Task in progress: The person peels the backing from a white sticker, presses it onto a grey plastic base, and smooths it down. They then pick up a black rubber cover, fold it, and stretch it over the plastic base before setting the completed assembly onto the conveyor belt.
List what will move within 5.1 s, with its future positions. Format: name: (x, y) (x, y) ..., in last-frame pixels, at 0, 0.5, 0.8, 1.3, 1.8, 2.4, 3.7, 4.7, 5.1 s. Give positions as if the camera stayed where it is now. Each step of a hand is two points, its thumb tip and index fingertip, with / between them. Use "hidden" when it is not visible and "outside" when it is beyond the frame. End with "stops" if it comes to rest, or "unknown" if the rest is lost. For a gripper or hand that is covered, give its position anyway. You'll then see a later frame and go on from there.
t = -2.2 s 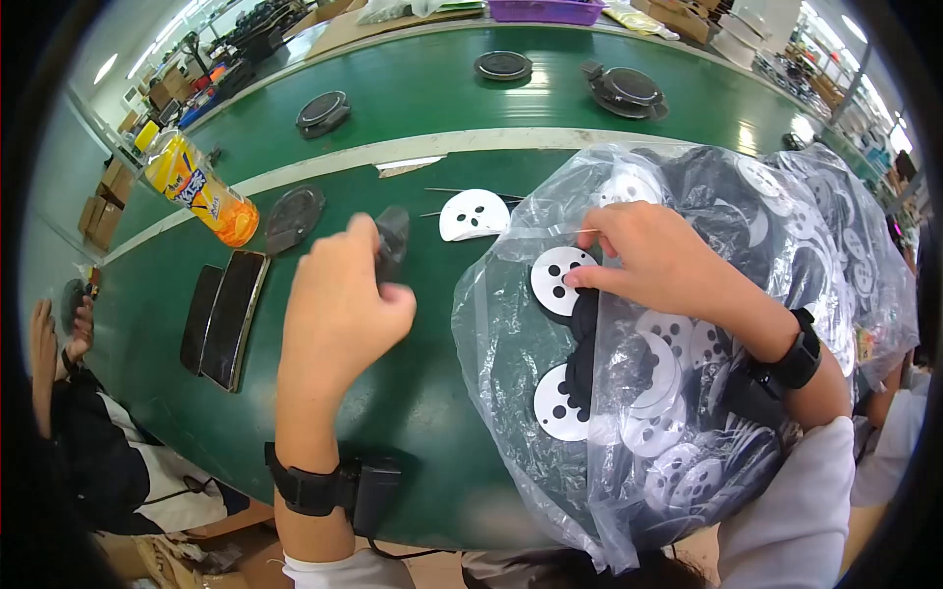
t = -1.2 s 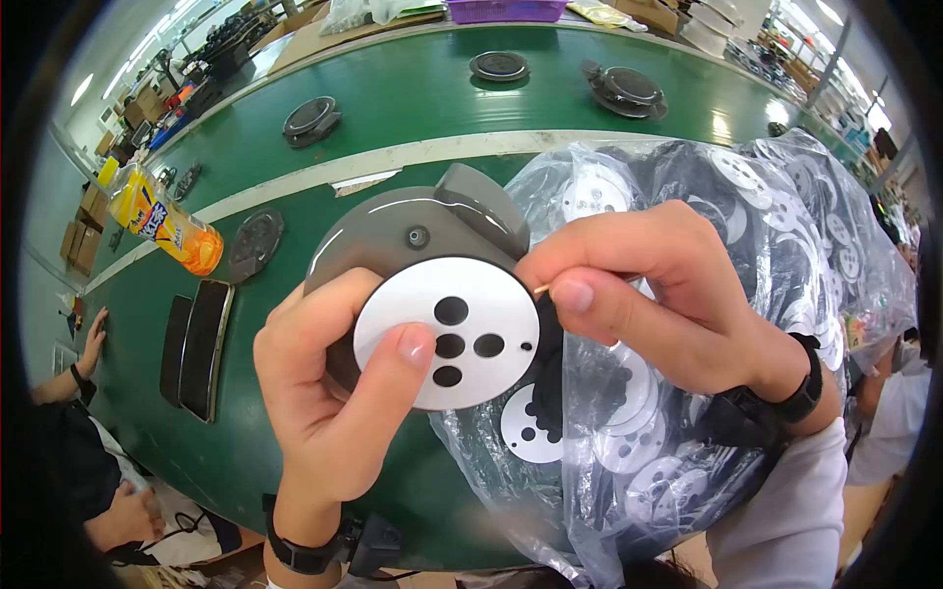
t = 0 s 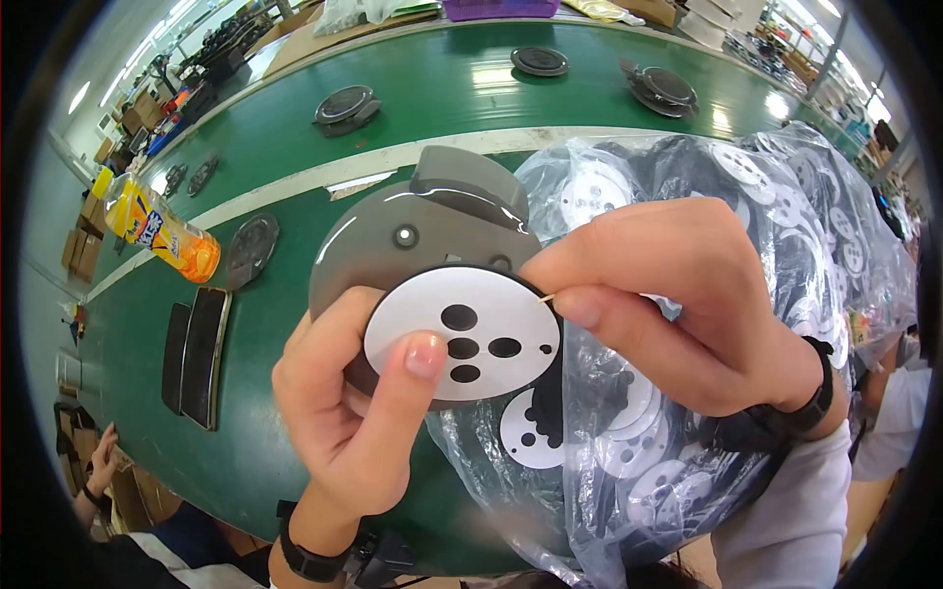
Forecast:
smoky grey plastic lid: (424, 265) (437, 263) (428, 264) (436, 281) (450, 274) (442, 273) (460, 284) (199, 211) (383, 254)
black rubber pad: (463, 331) (466, 350) (464, 345) (491, 343) (500, 345) (496, 347) (478, 313) (236, 264) (444, 362)
white round backing paper with holes: (463, 334) (465, 353) (465, 349) (494, 347) (500, 349) (498, 352) (496, 377) (344, 293) (344, 293)
wooden toothpick: (547, 297) (558, 328) (556, 325) (589, 277) (585, 287) (561, 295) hidden hidden hidden
left hand: (428, 339)/(417, 324) (427, 352)/(428, 328) (426, 350)/(419, 326) (480, 375)/(466, 353) (476, 375)/(468, 352) (468, 370)/(464, 356) (467, 340)/(481, 337) (192, 273)/(213, 230) (372, 334)/(412, 275)
right hand: (589, 308)/(556, 294) (596, 332)/(551, 335) (601, 337)/(561, 330) (570, 311)/(581, 257) (604, 271)/(603, 249) (610, 291)/(599, 270) (563, 367)/(558, 353) (417, 100)/(397, 116) (502, 468)/(416, 283)

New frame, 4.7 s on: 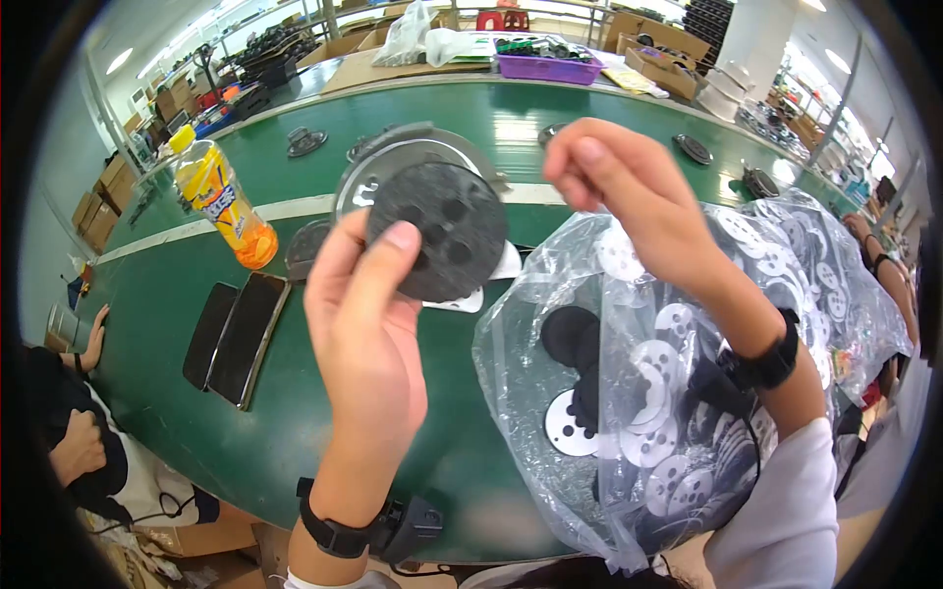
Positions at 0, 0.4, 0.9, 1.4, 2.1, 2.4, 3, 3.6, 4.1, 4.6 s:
smoky grey plastic lid: (413, 184) (554, 245) (576, 246) (570, 255) (574, 259) (570, 262) (494, 242) (497, 272) (545, 272) (556, 263)
black rubber pad: (438, 231) (581, 312) (588, 338) (596, 333) (592, 338) (597, 338) (645, 304) (658, 290) (645, 278) (606, 285)
wooden toothpick: hidden hidden hidden hidden hidden hidden hidden hidden (672, 240) (703, 263)
left hand: (397, 227)/(412, 203) (536, 293)/(554, 265) (552, 321)/(578, 292) (563, 331)/(579, 298) (560, 337)/(579, 288) (566, 339)/(579, 293) (503, 267)/(418, 192) (463, 256)/(471, 221) (532, 292)/(534, 229) (541, 331)/(503, 263)
right hand: (574, 164)/(546, 167) (598, 396)/(593, 256) (610, 415)/(598, 259) (614, 417)/(596, 269) (627, 422)/(567, 254) (629, 418)/(562, 270) (690, 372)/(583, 258) (727, 324)/(584, 247) (675, 329)/(598, 210) (599, 352)/(642, 208)

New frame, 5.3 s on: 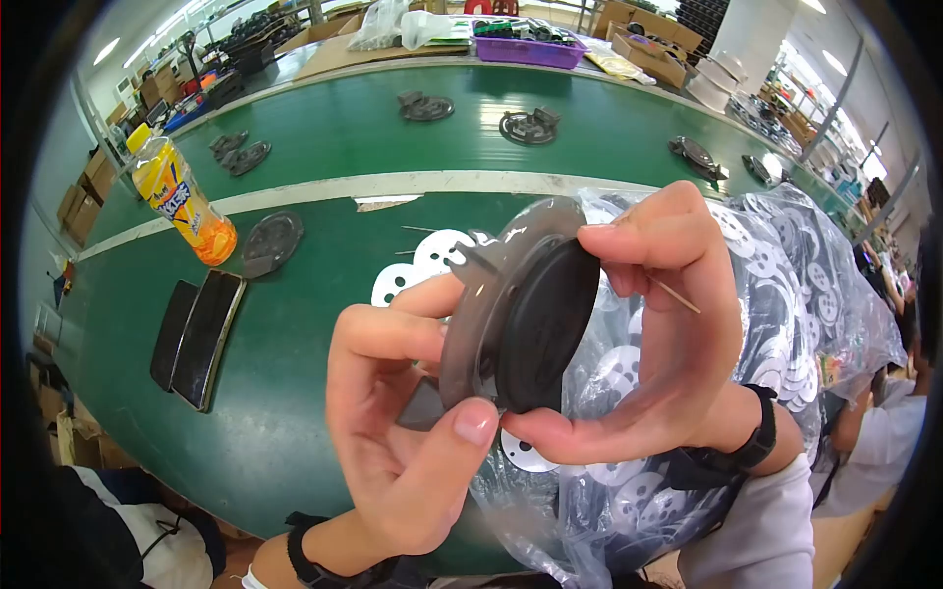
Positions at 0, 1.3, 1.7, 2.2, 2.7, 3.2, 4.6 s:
smoky grey plastic lid: (498, 306) (487, 296) (488, 290) (497, 283) (499, 280) (493, 286) (478, 282)
black rubber pad: (547, 324) (555, 290) (549, 278) (555, 267) (542, 289) (531, 291) (475, 288)
wooden toothpick: (675, 294) (628, 277) (649, 283) (646, 270) (647, 268) (639, 273) hidden
left hand: (487, 410)/(432, 331) (480, 395)/(423, 325) (483, 389)/(435, 320) (499, 384)/(448, 298) (492, 373)/(453, 310) (475, 364)/(443, 319) (485, 365)/(444, 260)
right hand: (533, 402)/(600, 235) (562, 378)/(568, 236) (555, 374)/(578, 223) (549, 350)/(573, 217) (536, 368)/(572, 210) (521, 365)/(567, 213) (576, 305)/(578, 273)

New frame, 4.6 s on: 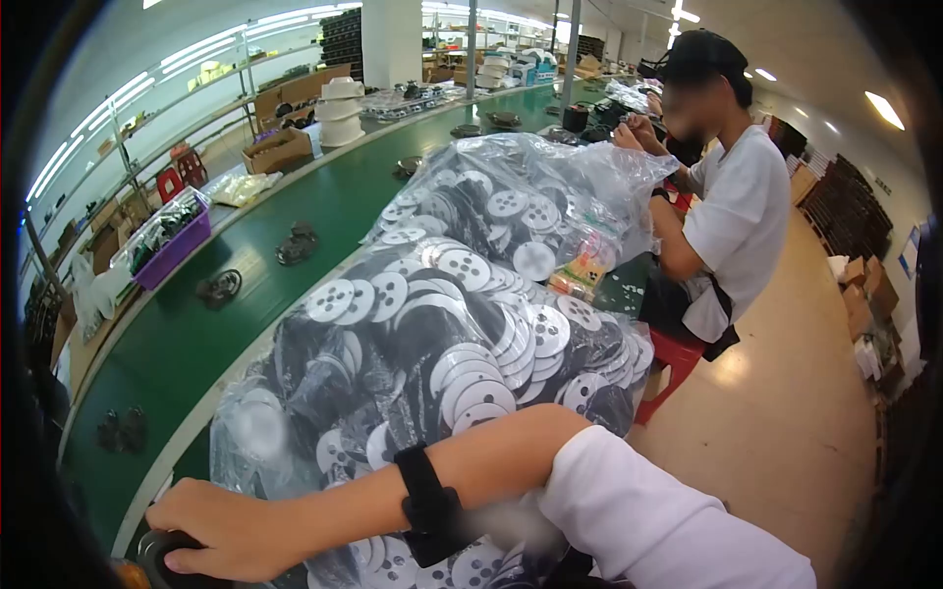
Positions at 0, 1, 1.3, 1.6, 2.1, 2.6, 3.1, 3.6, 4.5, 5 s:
smoky grey plastic lid: (177, 560) (183, 502) (188, 359) (181, 286) stops
black rubber pad: (180, 562) (168, 524) (174, 372) (181, 284) stops
smoky grey plastic lid: (153, 557) (153, 557) (153, 557) (153, 557) (153, 557) (153, 557) (153, 557) (192, 566) hidden hidden
smoky grey plastic lid: (296, 244) (296, 244) (296, 244) (296, 244) (295, 250) (294, 214) (221, 348) (181, 372) (179, 544) (196, 569)
smoky grey plastic lid: (133, 430) (133, 430) (133, 430) (133, 430) (133, 430) (133, 430) (226, 357) (198, 387) (191, 550) (202, 575)
smoky grey plastic lid: (109, 433) (109, 433) (109, 433) (109, 433) (109, 433) (109, 433) (109, 433) (109, 433) (133, 479) hidden
smoky grey plastic lid: hidden (82, 470) (82, 470) (82, 470) (82, 470) (82, 470) (82, 470) (82, 470) (82, 470) (102, 426)
left hand: outside/(167, 552) (183, 552)/(186, 541) (172, 552)/(174, 550) (179, 552)/(179, 552) (168, 556)/(171, 558) (168, 550)/(172, 553) (164, 555)/(141, 542) (167, 554)/(141, 540) (165, 550)/(123, 529) (181, 554)/(169, 557)
right hand: (186, 563)/(185, 538) (184, 497)/(187, 498) (182, 355)/(190, 358) (217, 301)/(228, 311) (263, 228)/(285, 210) (236, 243)/(258, 224) (185, 388)/(166, 351) (127, 406)/(138, 399) (126, 480)/(118, 464) (111, 466)/(96, 456)

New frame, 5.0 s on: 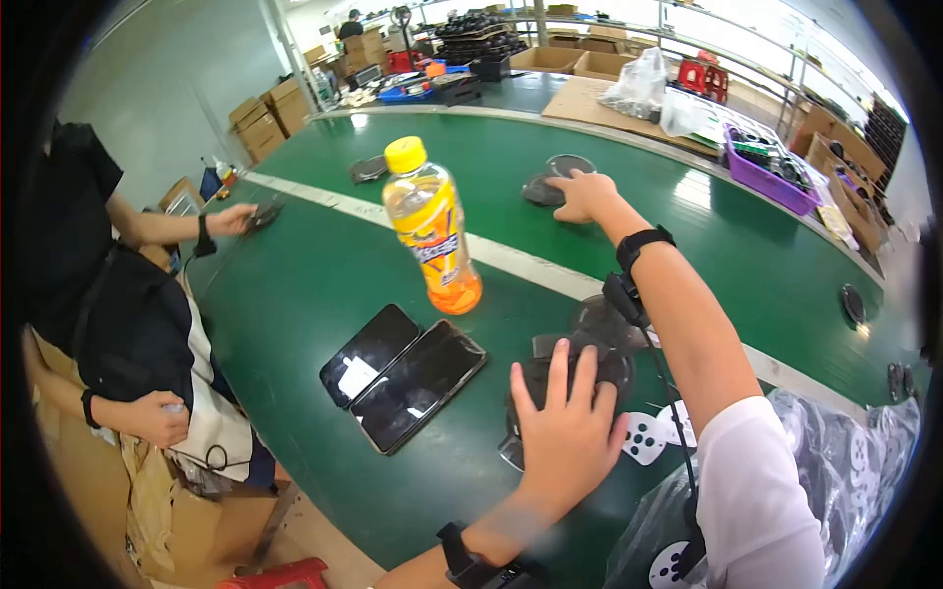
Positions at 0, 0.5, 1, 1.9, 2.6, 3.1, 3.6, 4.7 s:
wooden toothpick: hidden hidden hidden hidden hidden hidden (768, 566) (730, 584)
smoky grey plastic lid: (553, 390) (543, 399) (517, 447) stops
smoky grey plastic lid: (550, 401) (537, 407) (508, 446) stops
smoky grey plastic lid: (607, 324) (607, 324) (607, 324) (651, 409) (730, 551) (698, 569) (672, 555) (672, 555)
smoky grey plastic lid: (569, 169) (613, 224) (606, 367) hidden (611, 448) stops
smoky grey plastic lid: (544, 191) (573, 241) (558, 340) (563, 372) stops
black rubber pad: hidden hidden hidden hidden (734, 508) (772, 523) (717, 577) (715, 579)
white round backing paper with holes: hidden hidden hidden hidden hidden (776, 526) (710, 575) (703, 576)
left hand: (621, 416)/(603, 399) (620, 417)/(622, 365) (647, 436)/(647, 395) (640, 428)/(637, 413) (711, 569)/(715, 573) (740, 561)/(752, 526) (727, 570)/(729, 557) (730, 582)/(722, 557)
right hand: (565, 212)/(551, 181) (597, 253)/(582, 208) (568, 337)/(562, 307) (779, 487)/(772, 492) (727, 530)/(741, 505) (773, 536)/(783, 538) (771, 566)/(783, 552) (740, 584)/(741, 585)

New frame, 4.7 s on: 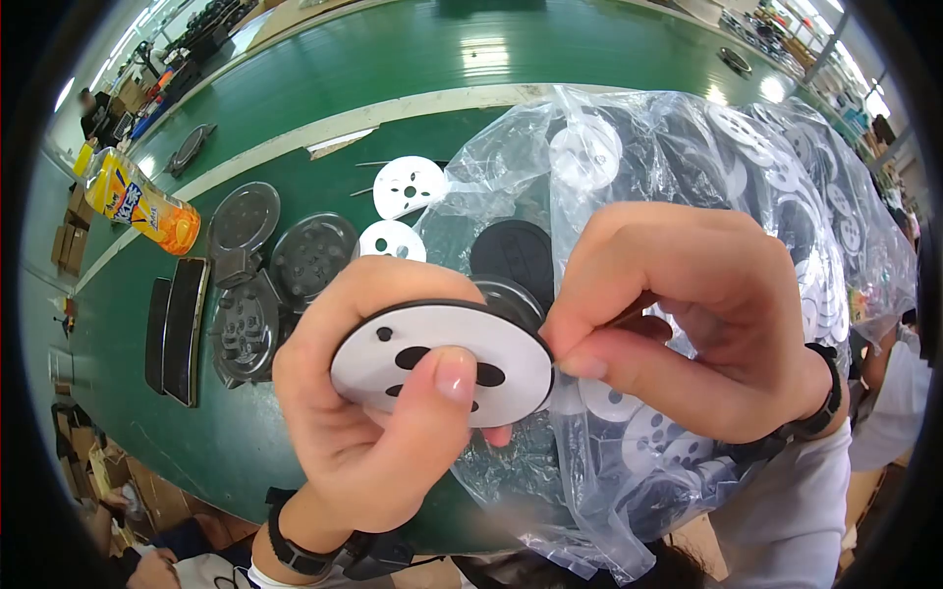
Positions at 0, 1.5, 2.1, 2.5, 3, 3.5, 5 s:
wooden toothpick: (557, 364) hidden hidden hidden (535, 384) (559, 356) (712, 244)
smoky grey plastic lid: (508, 305) (508, 305) (508, 305) (508, 305) (508, 305) (508, 305) (443, 314)
black rubber pad: (442, 361) (518, 347) (182, 201) (213, 204) (515, 480) (508, 450) (556, 300)
white round backing paper with holes: (442, 365) (554, 380) (427, 269) (375, 231) stops
left hand: (464, 354)/(450, 308) (467, 325)/(463, 369) (133, 209)/(146, 215) (151, 191)/(165, 210) (485, 472)/(461, 446) (490, 573)/(522, 377) (288, 337)/(391, 363)
right hand: (597, 355)/(587, 357) (612, 386)/(624, 390) (502, 242)/(518, 233) (393, 157)/(405, 138) (496, 446)/(502, 432) (581, 522)/(488, 399) (654, 274)/(532, 193)

